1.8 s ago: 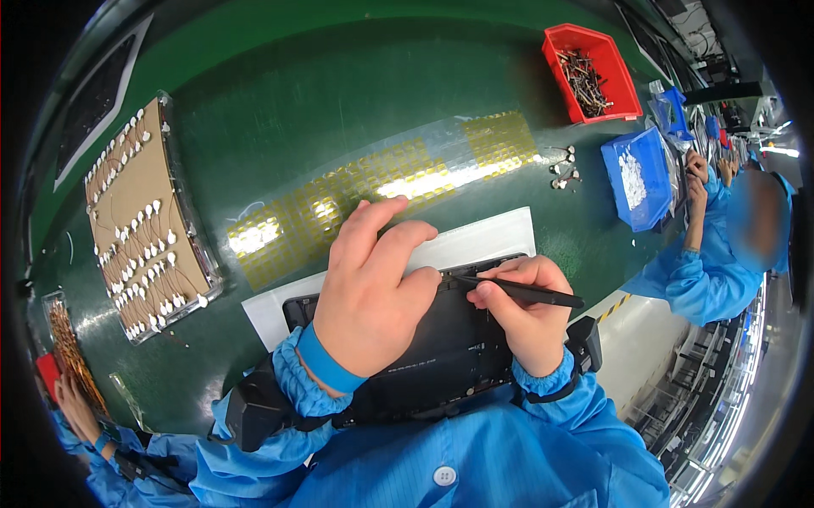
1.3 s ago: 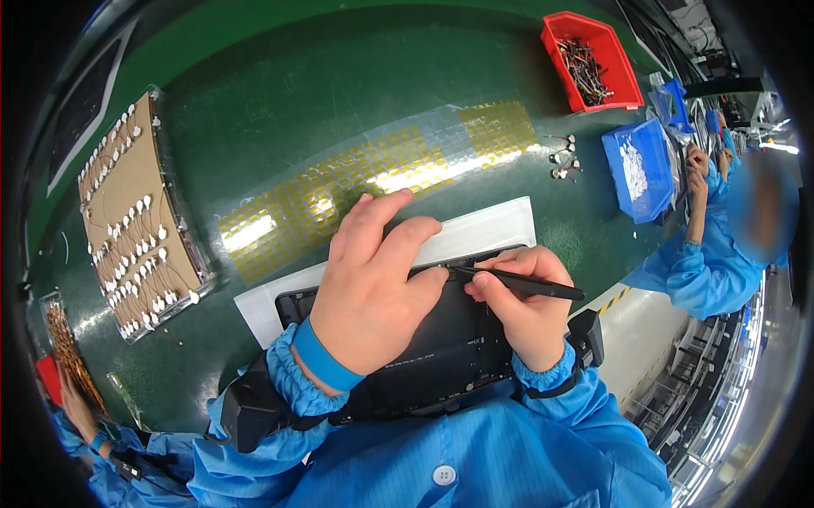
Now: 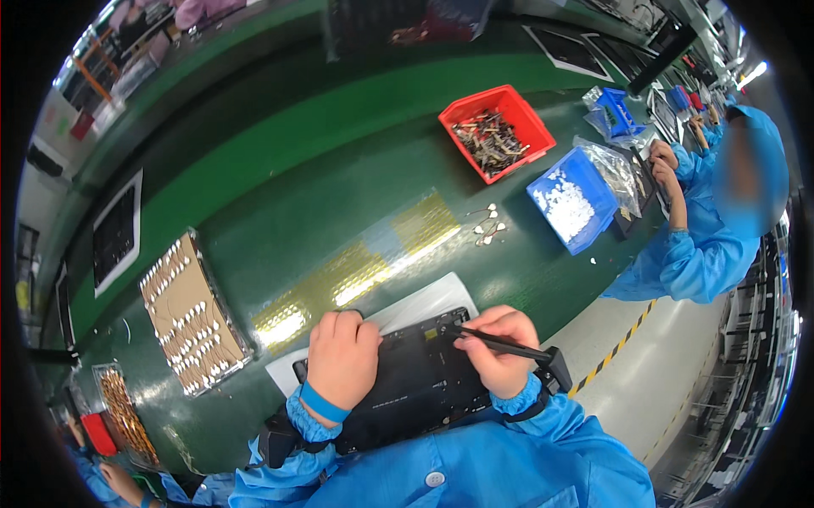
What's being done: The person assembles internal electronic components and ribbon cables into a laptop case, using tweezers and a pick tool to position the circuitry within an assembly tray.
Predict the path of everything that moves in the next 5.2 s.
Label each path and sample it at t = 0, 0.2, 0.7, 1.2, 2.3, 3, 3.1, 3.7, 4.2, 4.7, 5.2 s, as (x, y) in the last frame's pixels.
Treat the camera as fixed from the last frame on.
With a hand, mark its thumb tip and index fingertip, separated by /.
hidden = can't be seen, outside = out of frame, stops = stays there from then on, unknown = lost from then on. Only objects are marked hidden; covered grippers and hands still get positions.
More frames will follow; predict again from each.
black tweezers: (501, 343) (565, 304) (552, 296) hidden (502, 263) (517, 278) (512, 278) (555, 255) (491, 268) (533, 267) (521, 294)
black laptop case: (401, 381) (386, 377) (240, 177) (154, 208) stops
white foam sheet: (420, 305) (418, 297) (315, 141) (207, 168) stops
left hand: (375, 342)/(370, 334) (359, 346)/(358, 336) (218, 102)/(224, 96) (343, 194)/(347, 192) (469, 288)/(481, 259) (497, 328)/(507, 287) (496, 325)/(504, 285) (492, 310)/(498, 278) (474, 285)/(484, 260) (479, 280)/(483, 266) (499, 310)/(498, 303)
right hand: (461, 343)/(487, 332) (537, 293)/(555, 290) (520, 290)/(540, 282) (516, 270)/(511, 257) (496, 258)/(504, 252) (513, 264)/(518, 256) (512, 261)/(516, 255) (554, 237)/(555, 224) (490, 257)/(497, 248) (523, 259)/(528, 249) (528, 278)/(522, 265)

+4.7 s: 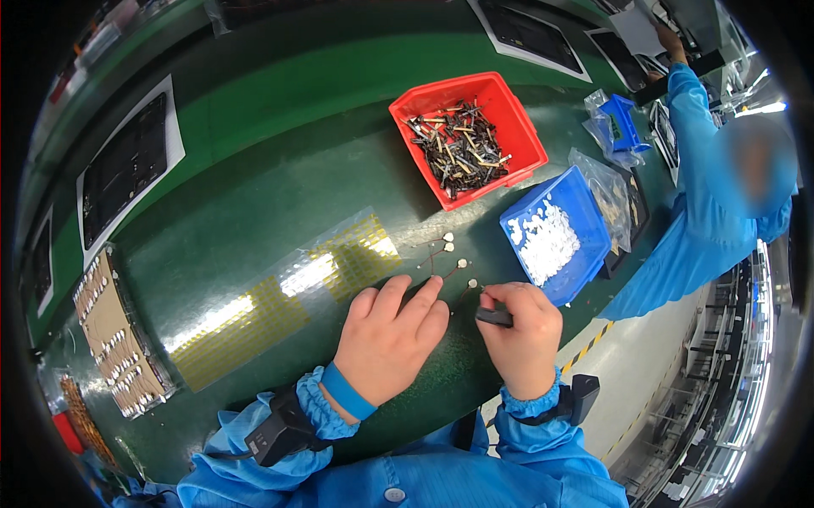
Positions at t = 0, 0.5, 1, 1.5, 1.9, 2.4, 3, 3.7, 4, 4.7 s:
black tweezers: (495, 316) (477, 342) (474, 339) (558, 286) (433, 296) (455, 284) (496, 355) (511, 402) (546, 351) (518, 388)
small coin motor with wires: hidden hidden hidden hidden hidden hidden (454, 326) (469, 373) (495, 371) (467, 366)
left hand: (425, 327)/(431, 310) (446, 362)/(446, 355) (448, 364)/(449, 348) (448, 362)/(457, 343) (378, 317)/(397, 313) (370, 299)/(396, 284) (448, 353)/(451, 344) (456, 394)/(465, 385) (477, 388)/(481, 377) (457, 380)/(457, 376)
right hand: (484, 303)/(492, 294) (488, 321)/(481, 309) (480, 315)/(484, 308) (562, 281)/(567, 266) (436, 292)/(444, 282) (453, 290)/(451, 278) (460, 338)/(468, 328) (473, 385)/(485, 377) (522, 349)/(528, 337) (470, 380)/(480, 369)

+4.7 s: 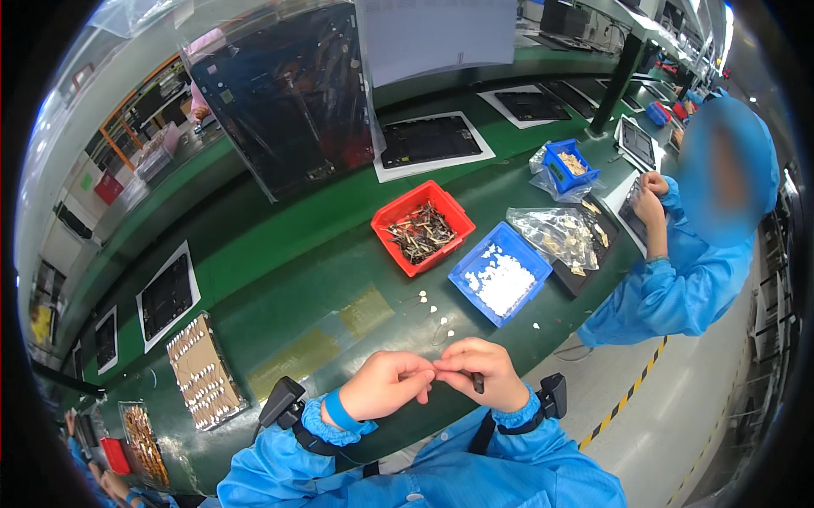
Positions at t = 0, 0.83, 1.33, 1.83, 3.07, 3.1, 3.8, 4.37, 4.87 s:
black tweezers: (477, 381) (447, 380) (449, 370) (466, 349) (409, 451) (407, 450) (428, 208) (427, 196) (428, 342)
black laptop case: (430, 140) (421, 142) (307, 204) (193, 238) (356, 432) (354, 432) (349, 425) stops
white foam sheet: (430, 165) (425, 171) (322, 233) (229, 303) (422, 389) (422, 389) (417, 389) (395, 361) (383, 354)
left hand: (429, 375)/(434, 377) (364, 186)/(365, 188) (246, 218)/(242, 217) (147, 252)/(140, 248) (383, 369)/(385, 361) (383, 371)/(385, 362) (387, 379)/(380, 364) (362, 374)/(350, 349) (361, 369)/(350, 344)
right hand: (440, 376)/(441, 365) (413, 377)/(415, 368) (418, 367)/(422, 360) (431, 343)/(433, 339) (408, 457)/(415, 454) (407, 457)/(415, 454) (429, 221)/(438, 217) (428, 212)/(436, 203) (408, 360)/(413, 354)

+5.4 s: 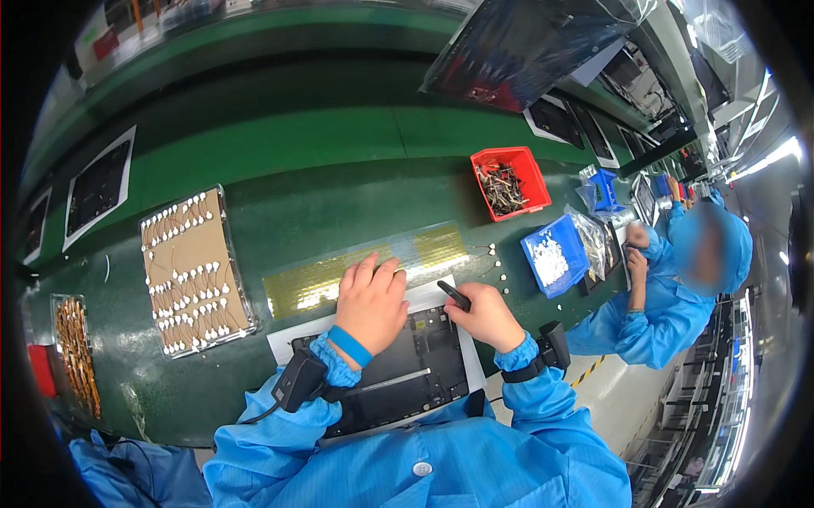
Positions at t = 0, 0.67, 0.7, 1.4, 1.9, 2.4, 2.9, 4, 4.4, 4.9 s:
black tweezers: (454, 295) (456, 323) (456, 325) (464, 307) (459, 304) (470, 300) (606, 336) (456, 271) (446, 259) (446, 260)
black laptop case: (385, 368) (387, 371) (387, 371) (389, 370) (388, 368) (389, 367) (417, 313) (405, 356) stops
white foam sheet: (429, 296) (437, 289) (438, 290) (436, 290) (431, 291) (433, 290) (381, 263) (414, 293) stops
left hand: (403, 304)/(403, 275) (410, 323)/(430, 310) (411, 325)/(432, 313) (418, 313)/(416, 310) (415, 313)/(414, 309) (413, 311)/(412, 306) (529, 277)/(534, 268) (387, 319)/(397, 299) (391, 321)/(397, 307) (393, 320)/(399, 307)
right hand: (450, 308)/(455, 303) (451, 326)/(452, 317) (451, 327)/(452, 318) (454, 315)/(456, 308) (448, 312)/(452, 307) (456, 302)/(462, 297) (617, 326)/(594, 325) (428, 272)/(430, 258) (421, 266)/(426, 254) (424, 264)/(430, 253)

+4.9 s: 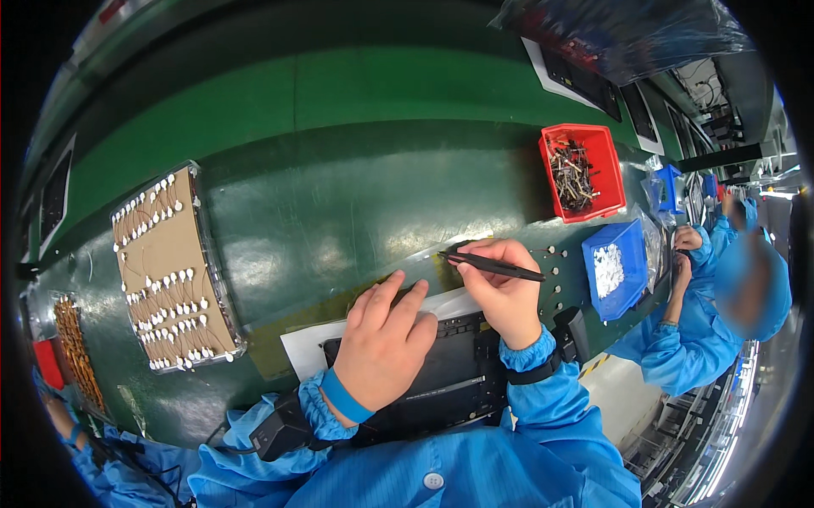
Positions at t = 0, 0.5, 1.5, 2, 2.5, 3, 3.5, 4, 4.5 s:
black tweezers: (493, 265) (495, 267) (498, 272) (517, 336) (515, 336) (514, 337) (511, 336) (503, 320) (522, 324)
black laptop case: (422, 378) (422, 378) (422, 378) (425, 374) (421, 372) (419, 373) (422, 373) (409, 363) (414, 353)
white foam sheet: (449, 304) (449, 304) (449, 304) (477, 293) (477, 291) (477, 291) (474, 289) (453, 276) (448, 266)

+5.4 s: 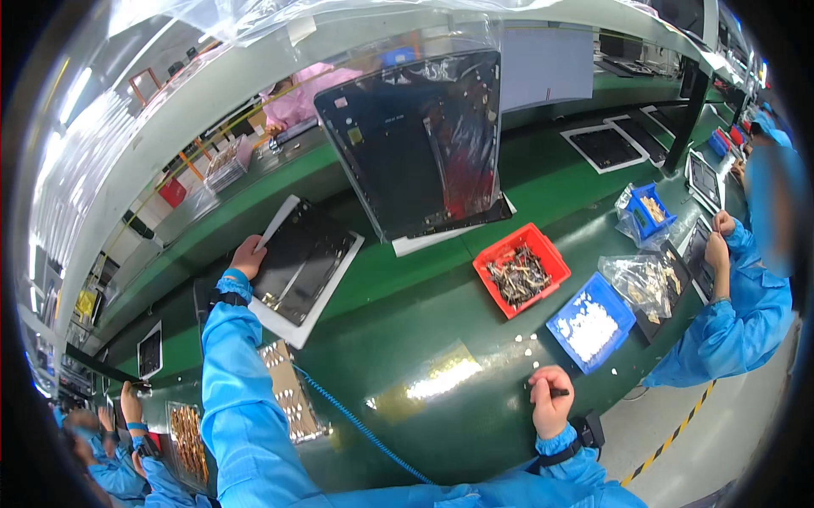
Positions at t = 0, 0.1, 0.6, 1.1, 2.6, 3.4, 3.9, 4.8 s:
black tweezers: (555, 392) (554, 393) (574, 391) (547, 393) (472, 480) (512, 399) (458, 373) (459, 378)
black laptop case: (300, 263) (302, 260) (277, 276) stops
black laptop case: (458, 218) (458, 218) (444, 219) (384, 245) (420, 461) (411, 456) stops
white foam sheet: (333, 282) (332, 276) (246, 319) stops
white foam sheet: (413, 245) (413, 245) (425, 238) (369, 274) (501, 440) (484, 427) (437, 404) (437, 404)
left hand: (264, 249)/(262, 239) (266, 245)/(267, 235) (391, 249)/(389, 247) (330, 255)/(321, 245) (485, 405)/(467, 395) (432, 425)/(417, 391) (435, 433)/(422, 395) unknown
right hand: (539, 380)/(535, 381) (538, 381)/(535, 381) (555, 377)/(553, 376) (542, 391)/(548, 381) (464, 483)/(469, 477) (484, 406)/(486, 404) (438, 380)/(446, 373) (439, 383)/(448, 377)

